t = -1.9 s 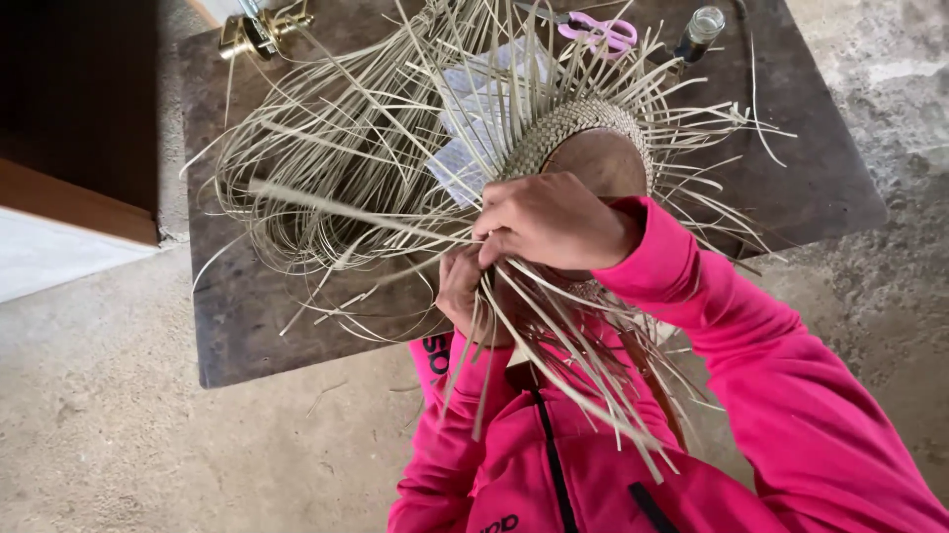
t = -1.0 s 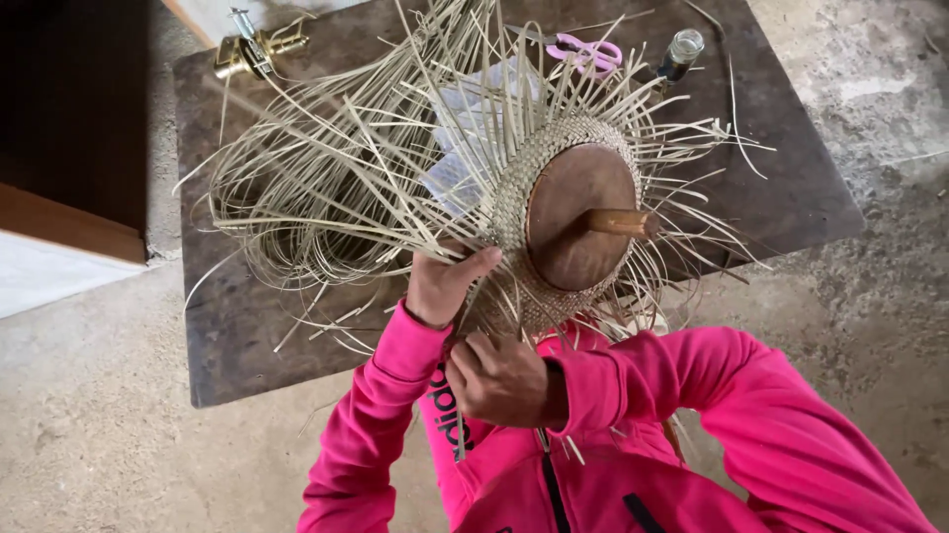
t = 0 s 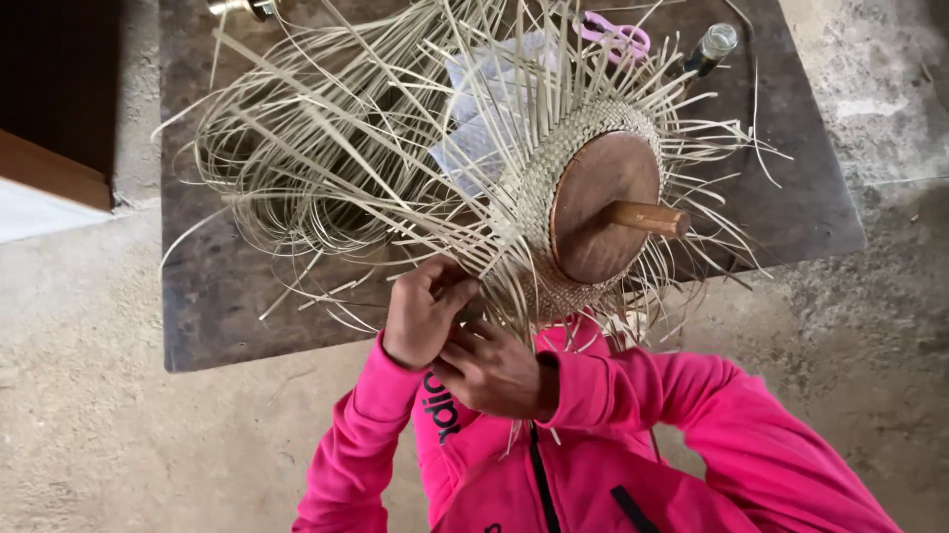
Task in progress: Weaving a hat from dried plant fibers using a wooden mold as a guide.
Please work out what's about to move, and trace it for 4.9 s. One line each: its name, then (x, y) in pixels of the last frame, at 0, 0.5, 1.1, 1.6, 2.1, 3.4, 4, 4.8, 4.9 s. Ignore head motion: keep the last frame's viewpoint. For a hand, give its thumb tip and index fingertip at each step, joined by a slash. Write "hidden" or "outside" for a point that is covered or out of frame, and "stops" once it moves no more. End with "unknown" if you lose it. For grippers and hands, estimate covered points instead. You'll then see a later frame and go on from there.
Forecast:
partly woven straw hat on wooden mold: (581, 210) (589, 206) (593, 202) (592, 203) (588, 203) (576, 206) (551, 219) (543, 223) (541, 223)
left hand: (478, 285)/(471, 278) (473, 283)/(475, 283) (462, 284)/(465, 280) (460, 285)/(467, 281) (450, 280)/(451, 279) (479, 286)/(483, 292) (488, 282)/(488, 277) (481, 287)/(485, 287) (473, 285)/(484, 299)
right hand: (438, 362)/(434, 358) (491, 353)/(472, 348) (476, 374)/(468, 348) (478, 379)/(463, 351) (478, 372)/(470, 354) (743, 267)/(762, 253) (490, 296)/(472, 283) (469, 283)/(469, 278) (486, 295)/(480, 271)

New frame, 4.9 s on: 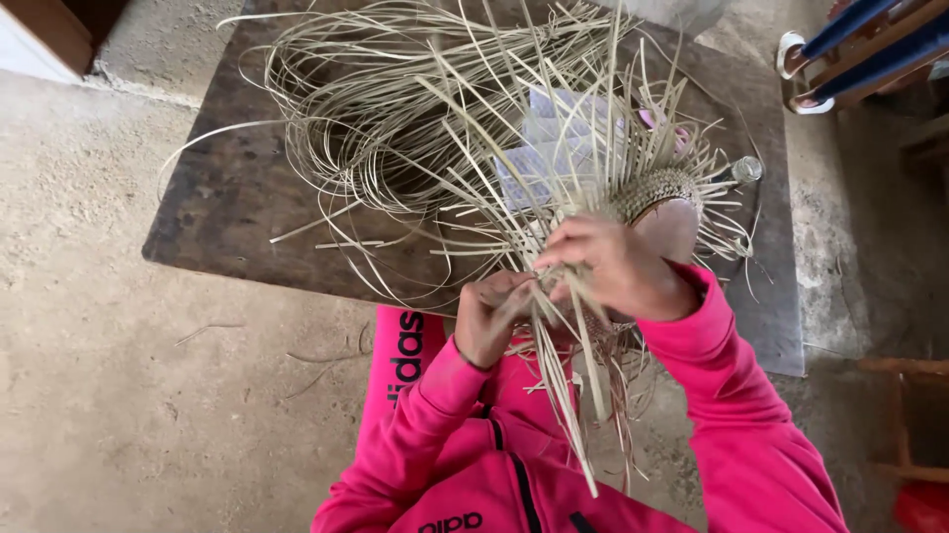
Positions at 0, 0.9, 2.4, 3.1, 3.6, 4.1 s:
partly woven straw hat on wooden mold: (626, 246) (643, 242) (650, 246) (650, 246) (651, 247) (658, 243)
left hand: (541, 279)/(543, 296) (536, 277)/(545, 285) (542, 273)/(542, 288) (531, 267)/(524, 286) (539, 266)/(517, 265) (547, 253)/(545, 266)
right hand: (545, 293)/(546, 270) (561, 301)/(544, 297) (540, 266)/(538, 274) (564, 295)/(561, 285) (549, 237)/(557, 243) (577, 271)/(572, 279)

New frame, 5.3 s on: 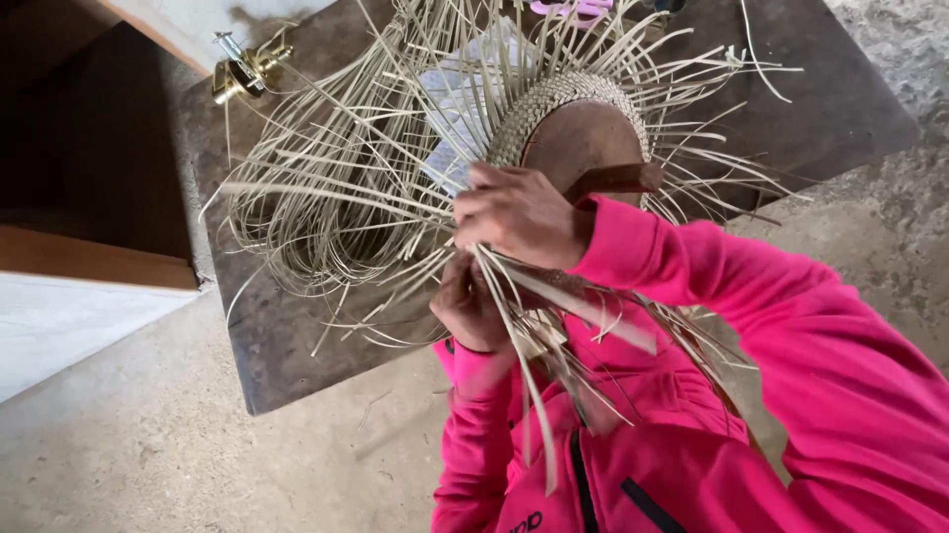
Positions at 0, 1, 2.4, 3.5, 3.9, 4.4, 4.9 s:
partly woven straw hat on wooden mold: (571, 170) (572, 172) (572, 174) (576, 166) (564, 188) (549, 189) (546, 194)
left hand: (475, 252)/(480, 257) (479, 244)/(482, 248) (488, 231)/(487, 249) (495, 216)/(495, 225) (495, 225)/(488, 241) (502, 233)/(492, 242) (453, 222)/(450, 217)
right hand: (461, 232)/(462, 242) (472, 241)/(486, 226) (484, 221)/(486, 224) (463, 207)/(475, 215) (636, 157)/(650, 131) (642, 151)/(637, 165) (648, 119)/(653, 158)

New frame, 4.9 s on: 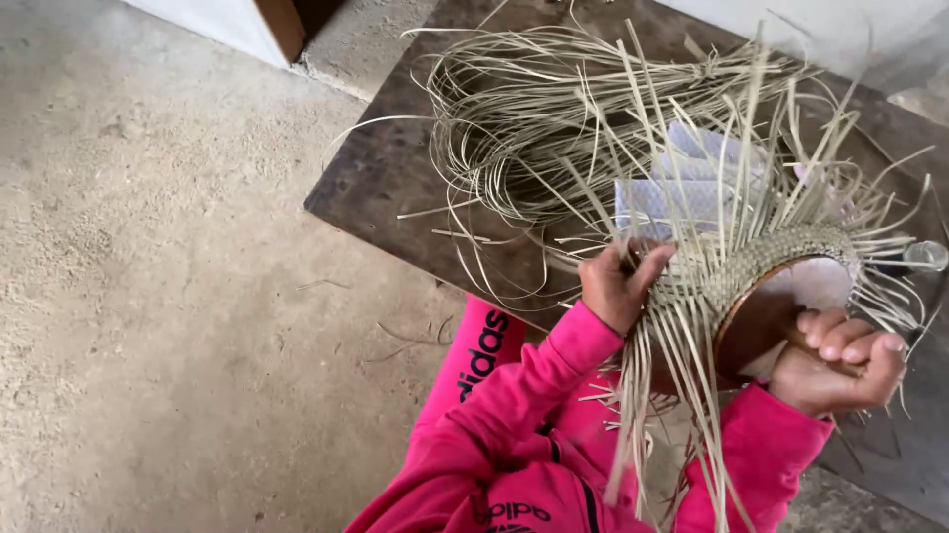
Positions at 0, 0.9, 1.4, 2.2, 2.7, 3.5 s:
partly woven straw hat on wooden mold: (753, 308) (764, 310) (765, 314) (765, 312) (774, 308) (785, 309)
left hand: (670, 254)/(661, 247) (564, 203)/(568, 193) (562, 204)/(579, 201) (483, 82)/(485, 76) (529, 108)/(535, 100) (585, 185)/(598, 167)

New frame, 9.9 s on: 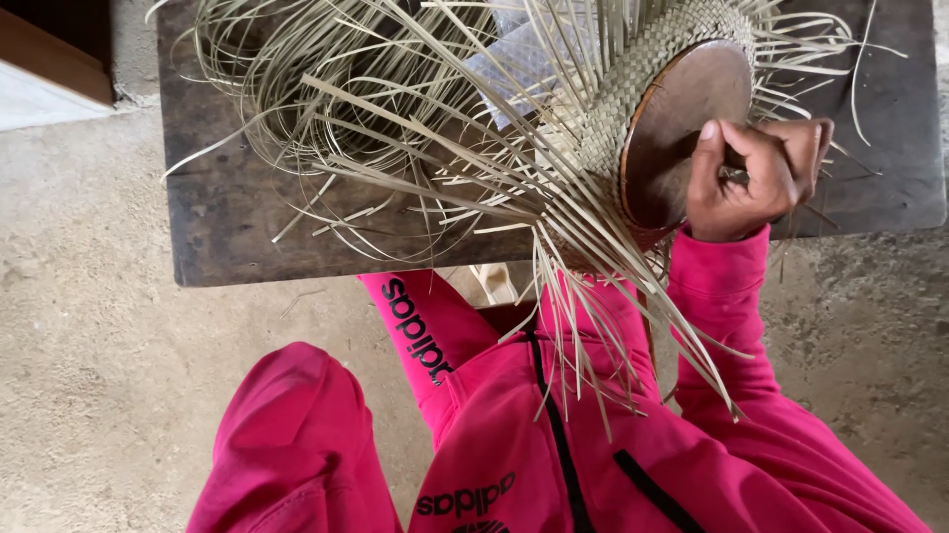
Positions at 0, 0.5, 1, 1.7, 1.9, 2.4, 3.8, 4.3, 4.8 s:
partly woven straw hat on wooden mold: (660, 130) (665, 128) (665, 130) (659, 147) (659, 150) (660, 140) (674, 130) (672, 123) (660, 118)

